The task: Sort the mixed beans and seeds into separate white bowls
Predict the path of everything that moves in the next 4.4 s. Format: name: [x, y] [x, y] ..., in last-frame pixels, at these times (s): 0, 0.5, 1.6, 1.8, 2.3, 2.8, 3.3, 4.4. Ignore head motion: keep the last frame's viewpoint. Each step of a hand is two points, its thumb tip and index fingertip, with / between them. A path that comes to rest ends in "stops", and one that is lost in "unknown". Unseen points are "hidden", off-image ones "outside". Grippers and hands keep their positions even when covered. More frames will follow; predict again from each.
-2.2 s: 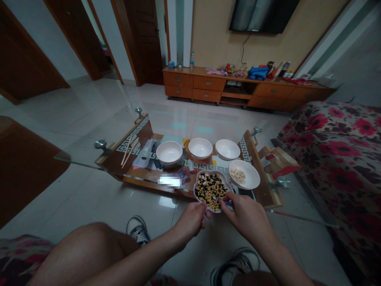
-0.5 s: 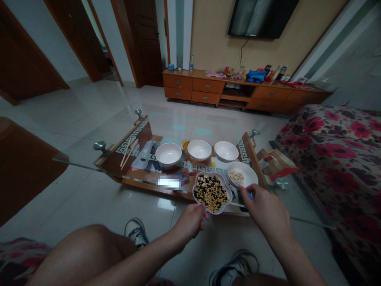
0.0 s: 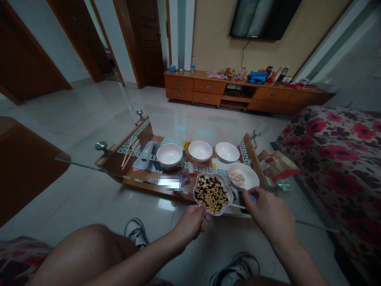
purple-handled metal tweezers: [247, 194] [246, 192] [226, 197] [229, 195] [223, 196] [224, 196] [224, 195] [229, 189]
right hand: [243, 189]/[248, 198] [243, 189]/[247, 194] [224, 197]/[223, 198] [226, 195]/[226, 195] [221, 195]/[219, 195] [223, 195]/[222, 196] [224, 195]/[222, 194] [228, 191]/[227, 188]

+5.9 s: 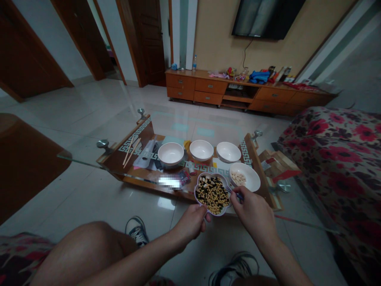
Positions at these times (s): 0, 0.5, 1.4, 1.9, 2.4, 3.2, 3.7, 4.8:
purple-handled metal tweezers: [235, 193] [234, 194] [234, 195] [234, 195] [233, 193] [244, 189] [246, 188] [221, 196]
right hand: [233, 193]/[234, 195] [233, 194]/[234, 196] [233, 195]/[234, 197] [233, 195]/[232, 197] [232, 193]/[231, 194] [241, 188]/[241, 187] [244, 188]/[244, 187] [220, 196]/[221, 196]

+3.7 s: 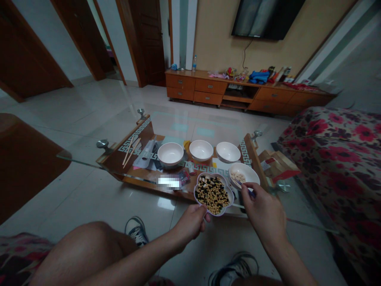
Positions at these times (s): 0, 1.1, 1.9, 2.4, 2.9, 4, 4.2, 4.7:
purple-handled metal tweezers: [245, 188] [221, 196] [222, 201] [221, 203] [221, 202] [218, 202] stops
right hand: [244, 188]/[244, 187] [220, 196]/[220, 196] [219, 201]/[221, 202] [220, 203]/[221, 204] [219, 202]/[220, 205] [216, 202]/[216, 203] stops

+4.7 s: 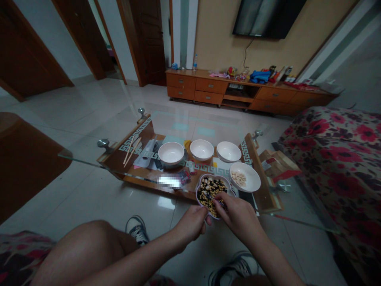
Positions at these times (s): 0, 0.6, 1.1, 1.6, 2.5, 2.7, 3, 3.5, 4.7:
purple-handled metal tweezers: [217, 200] [217, 198] [244, 186] [248, 185] [227, 192] [227, 192] [226, 192] [226, 191] [250, 184]
right hand: [216, 201]/[216, 202] [218, 200]/[217, 200] [242, 186]/[244, 185] [247, 186]/[249, 184] [226, 192]/[227, 193] [226, 193]/[226, 194] [225, 193]/[226, 194] [225, 193]/[226, 194] [249, 185]/[251, 184]

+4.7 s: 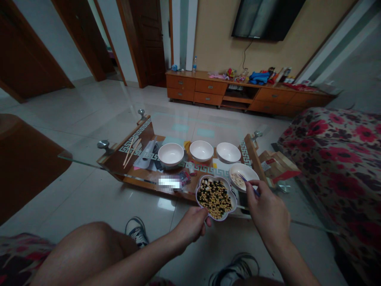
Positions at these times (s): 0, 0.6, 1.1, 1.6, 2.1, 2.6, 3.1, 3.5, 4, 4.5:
purple-handled metal tweezers: [249, 185] [235, 188] [218, 197] [218, 197] [216, 196] [215, 196] [216, 196] [217, 196] [220, 193] [244, 185]
right hand: [248, 186]/[250, 185] [233, 190]/[235, 189] [218, 198]/[218, 198] [218, 198]/[218, 197] [217, 198]/[216, 198] [217, 199]/[216, 198] [217, 198]/[216, 197] [217, 197]/[216, 197] [221, 195]/[219, 193] [243, 186]/[244, 184]

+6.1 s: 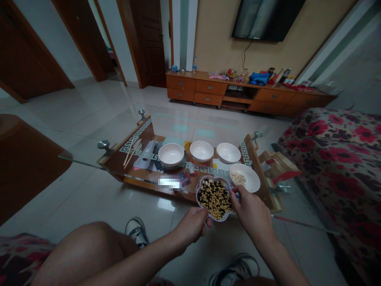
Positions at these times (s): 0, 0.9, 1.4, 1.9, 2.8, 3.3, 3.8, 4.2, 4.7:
flower-shaped bowl of mixed beans: [215, 199] [215, 198] [215, 198] [217, 199] [221, 208] [217, 202] [217, 199] [214, 200] [214, 197]
purple-handled metal tweezers: [233, 191] [232, 191] [239, 188] [251, 185] [245, 204] [220, 210] [219, 198] [228, 201] [219, 204]
left hand: [206, 208]/[209, 223] [207, 205]/[209, 223] [205, 207]/[209, 223] [207, 208]/[210, 224] [211, 214]/[212, 235] [209, 208]/[210, 227] [209, 208]/[212, 224] [206, 207]/[209, 224] [207, 205]/[209, 222]
right hand: [232, 192]/[234, 195] [231, 192]/[231, 194] [236, 189]/[236, 189] [249, 186]/[251, 186] [242, 204]/[244, 205] [221, 214]/[220, 214] [221, 199]/[219, 198] [227, 200]/[227, 201] [219, 204]/[219, 204]

